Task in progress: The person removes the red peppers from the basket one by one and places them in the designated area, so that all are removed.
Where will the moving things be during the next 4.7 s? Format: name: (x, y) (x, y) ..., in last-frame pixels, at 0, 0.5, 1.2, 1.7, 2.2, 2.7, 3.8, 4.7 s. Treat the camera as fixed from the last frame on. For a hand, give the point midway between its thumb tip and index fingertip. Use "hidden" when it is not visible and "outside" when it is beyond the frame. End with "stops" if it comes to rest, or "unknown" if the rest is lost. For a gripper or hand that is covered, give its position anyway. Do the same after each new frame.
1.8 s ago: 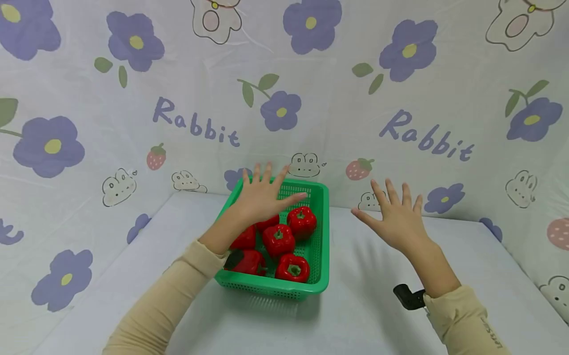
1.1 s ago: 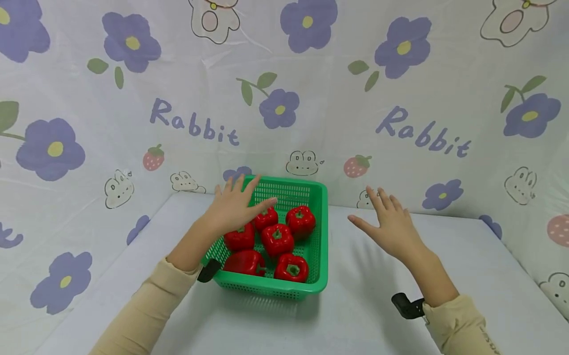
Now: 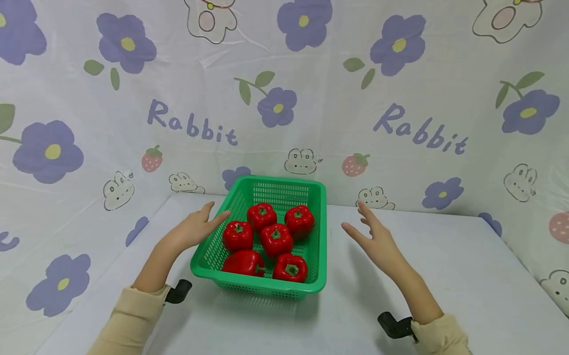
right hand: (350, 208) (343, 209) (328, 207) (313, 204) (298, 208) (290, 213) (287, 216) (284, 222)

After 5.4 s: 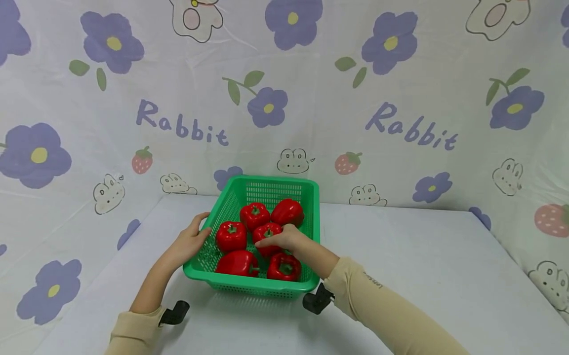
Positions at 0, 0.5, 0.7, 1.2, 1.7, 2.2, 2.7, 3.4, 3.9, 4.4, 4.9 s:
red bell pepper: (268, 239) (268, 237) (269, 234) (273, 226) (287, 214) (311, 207) (340, 204) (361, 224) (362, 234) (360, 237) (355, 235)
right hand: (274, 233) (273, 230) (274, 227) (275, 219) (288, 207) (313, 200) (340, 199) (359, 216) (362, 225) stops

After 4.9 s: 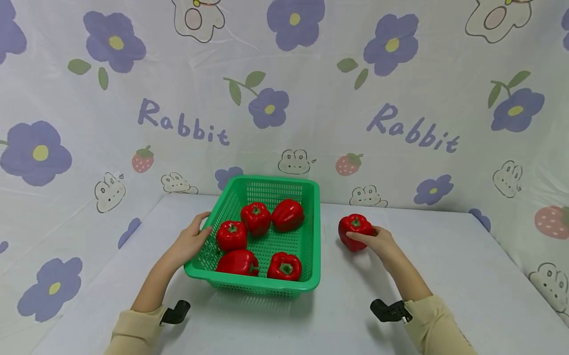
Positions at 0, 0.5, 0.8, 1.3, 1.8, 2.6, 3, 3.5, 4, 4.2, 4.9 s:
right hand: (359, 227) (359, 226) (363, 221) (365, 211) (356, 199) (329, 194) (315, 199) (293, 209) (277, 224) (270, 229) (254, 237)

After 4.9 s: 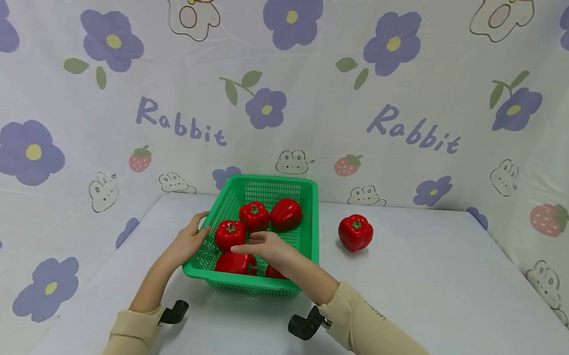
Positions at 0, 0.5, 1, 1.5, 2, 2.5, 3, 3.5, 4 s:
red bell pepper: (235, 263) (235, 263) (233, 263) (233, 262) (231, 260) (229, 260) (226, 255) (240, 234) (269, 216)
right hand: (252, 236) (245, 244) (245, 250) (248, 252) (245, 251) (243, 252) (239, 243) (257, 221) (284, 206)

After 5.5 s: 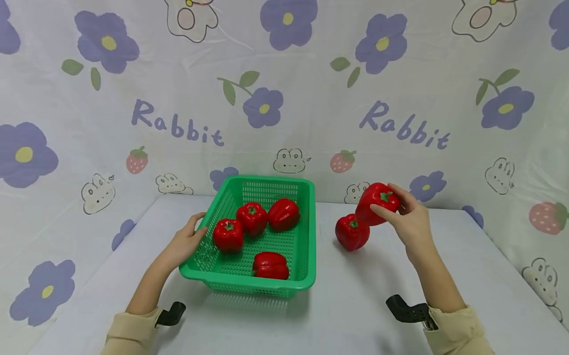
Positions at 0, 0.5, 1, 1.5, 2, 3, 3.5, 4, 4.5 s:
red bell pepper: (377, 204) (393, 216) (394, 231) (390, 239) stops
right hand: (378, 191) (393, 204) (392, 218) (387, 226) (386, 224) (384, 204) (353, 201) (321, 208) (295, 218)

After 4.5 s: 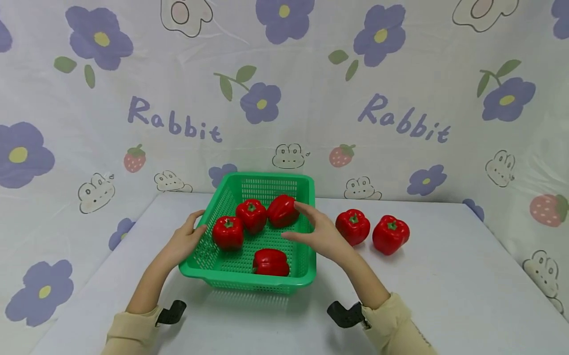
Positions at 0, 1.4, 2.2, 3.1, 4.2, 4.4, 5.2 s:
red bell pepper: (270, 262) (268, 261) (268, 261) (264, 250) (287, 217) (298, 215) (364, 205)
right hand: (294, 215) (266, 247) (268, 254) (265, 239) (293, 208) (305, 205) (367, 197)

